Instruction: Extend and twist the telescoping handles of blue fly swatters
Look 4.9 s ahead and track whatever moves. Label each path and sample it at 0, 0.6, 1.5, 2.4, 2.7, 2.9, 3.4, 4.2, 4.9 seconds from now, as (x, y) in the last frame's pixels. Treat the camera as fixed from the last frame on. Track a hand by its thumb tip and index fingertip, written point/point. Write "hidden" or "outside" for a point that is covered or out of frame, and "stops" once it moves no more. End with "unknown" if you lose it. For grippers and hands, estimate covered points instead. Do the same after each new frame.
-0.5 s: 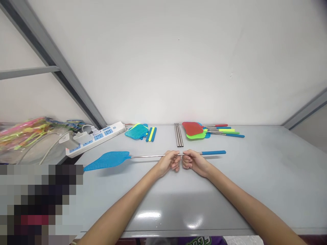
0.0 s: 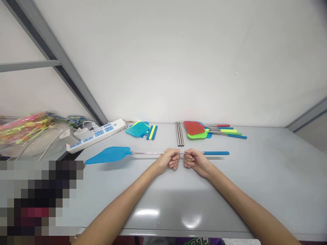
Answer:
blue telescoping fly swatter: (157, 153) (156, 152) (159, 152) (163, 151) (163, 151) (163, 150) stops
left hand: (180, 150)/(173, 159) (180, 149)/(173, 158) (176, 145)/(175, 160) (176, 148)/(169, 157) (176, 147)/(170, 157) (175, 147)/(168, 156) (174, 146)/(166, 155) (173, 145)/(165, 155) (171, 144)/(163, 154)
right hand: (186, 151)/(193, 158) (187, 150)/(195, 156) (191, 150)/(198, 156) (194, 148)/(202, 154) (195, 148)/(203, 154) (194, 148)/(202, 153) (195, 147)/(203, 152) (196, 146)/(205, 152) (198, 146)/(206, 152)

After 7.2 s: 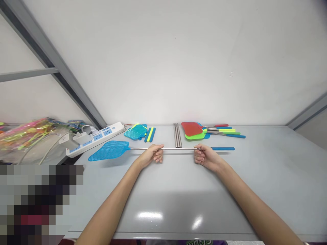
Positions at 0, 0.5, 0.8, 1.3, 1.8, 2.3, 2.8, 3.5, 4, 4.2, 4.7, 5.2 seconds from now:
blue telescoping fly swatter: (161, 148) (166, 148) (167, 148) (169, 147) (171, 149) (170, 149) (172, 149) (166, 152) (161, 157) (158, 158) (151, 164) (151, 162)
left hand: (164, 146)/(156, 154) (163, 144)/(159, 153) (164, 145)/(159, 154) (164, 145)/(161, 153) (164, 146)/(163, 154) (165, 146)/(161, 156) (161, 143)/(160, 153) (167, 148)/(161, 162) (175, 154)/(171, 166) (176, 154)/(172, 167) (181, 158)/(179, 174) (180, 158)/(173, 169)
right hand: (195, 147)/(203, 153) (199, 145)/(203, 153) (199, 145)/(202, 153) (198, 147)/(200, 154) (199, 149)/(202, 155) (200, 148)/(202, 155) (199, 149)/(201, 156) (198, 149)/(200, 156) (193, 153)/(194, 161) (191, 154)/(190, 163) (184, 160)/(185, 172) (185, 160)/(191, 169)

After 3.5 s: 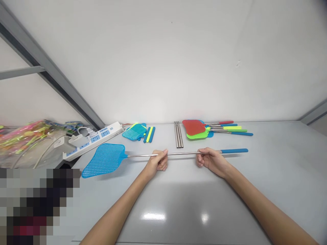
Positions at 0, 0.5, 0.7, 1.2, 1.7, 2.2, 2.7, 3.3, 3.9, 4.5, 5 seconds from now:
blue telescoping fly swatter: (167, 154) (161, 160) (158, 161) (150, 168) (150, 166) (150, 164) (152, 164) (150, 164) (150, 162) stops
left hand: (167, 150)/(161, 165) (176, 156)/(172, 170) (177, 157)/(173, 171) (182, 161)/(180, 178) (181, 161)/(174, 173) (181, 160)/(171, 171) (179, 159)/(171, 170) (180, 158)/(173, 171) (179, 158)/(171, 167) (178, 158)/(170, 167) (177, 157)/(168, 166)
right hand: (201, 150)/(204, 159) (196, 155)/(197, 164) (193, 156)/(192, 167) (186, 163)/(187, 176) (187, 162)/(194, 172) (187, 162)/(196, 171) (189, 160)/(198, 170) (188, 157)/(197, 168) (188, 158)/(197, 166) (190, 159)/(200, 165) (191, 158)/(201, 165)

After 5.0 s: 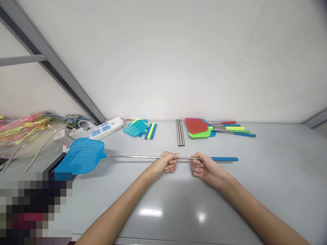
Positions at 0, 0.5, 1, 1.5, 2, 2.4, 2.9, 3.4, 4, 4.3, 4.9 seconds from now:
blue telescoping fly swatter: (152, 157) (152, 157) (153, 157) (152, 154) (152, 154) (153, 155) (149, 159) (144, 163) (145, 162) (145, 163) (142, 167)
left hand: (179, 155)/(169, 163) (178, 154)/(168, 163) (177, 153)/(167, 162) (175, 152)/(164, 160) (173, 152)/(163, 159) (176, 151)/(169, 163) (182, 154)/(174, 168) (184, 157)/(177, 173) (183, 157)/(178, 174) (184, 157)/(178, 174) (185, 159)/(179, 177)
right hand: (193, 156)/(202, 163) (193, 156)/(203, 163) (194, 155)/(204, 162) (196, 154)/(206, 161) (197, 154)/(207, 161) (196, 152)/(204, 163) (190, 155)/(194, 171) (189, 157)/(192, 172) (190, 156)/(195, 171) stops

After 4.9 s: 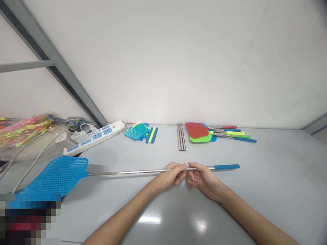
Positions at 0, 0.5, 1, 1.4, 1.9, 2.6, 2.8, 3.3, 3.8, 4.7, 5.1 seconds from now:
blue telescoping fly swatter: (143, 172) (144, 173) (145, 169) (143, 165) (139, 163) (140, 161) (143, 161) (144, 161) (144, 160) stops
left hand: (186, 164)/(181, 182) (186, 165)/(179, 181) (183, 164)/(174, 176) (183, 163)/(173, 173) (179, 160)/(169, 169) (177, 158)/(167, 168) (176, 158)/(167, 167) stops
right hand: (191, 162)/(196, 178) (191, 164)/(197, 180) (190, 164)/(201, 175) (192, 163)/(202, 172) (196, 160)/(207, 166) (199, 158)/(210, 165) (198, 158)/(209, 165) (198, 156)/(207, 167) (198, 155)/(206, 166) stops

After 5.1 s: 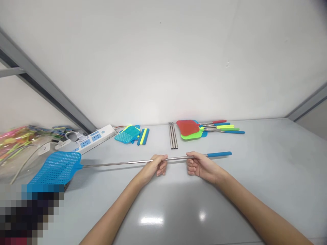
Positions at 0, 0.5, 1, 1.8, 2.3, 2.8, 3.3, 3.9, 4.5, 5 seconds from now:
blue telescoping fly swatter: (136, 162) (136, 161) (136, 162) (141, 158) (142, 158) (145, 159) (144, 159) (146, 153) (147, 152) (148, 152)
left hand: (167, 156)/(160, 167) (167, 156)/(159, 168) (167, 156)/(160, 169) (166, 154)/(160, 165) (165, 154)/(154, 163) (164, 154)/(154, 163) (163, 153)/(153, 162) (162, 150)/(156, 162) (163, 150)/(160, 161) (164, 150)/(161, 160)
right hand: (189, 153)/(195, 161) (188, 153)/(195, 161) (188, 154)/(194, 161) (188, 154)/(193, 161) (188, 153)/(196, 158) (191, 152)/(199, 156) (192, 152)/(201, 156) (193, 148)/(201, 156) stops

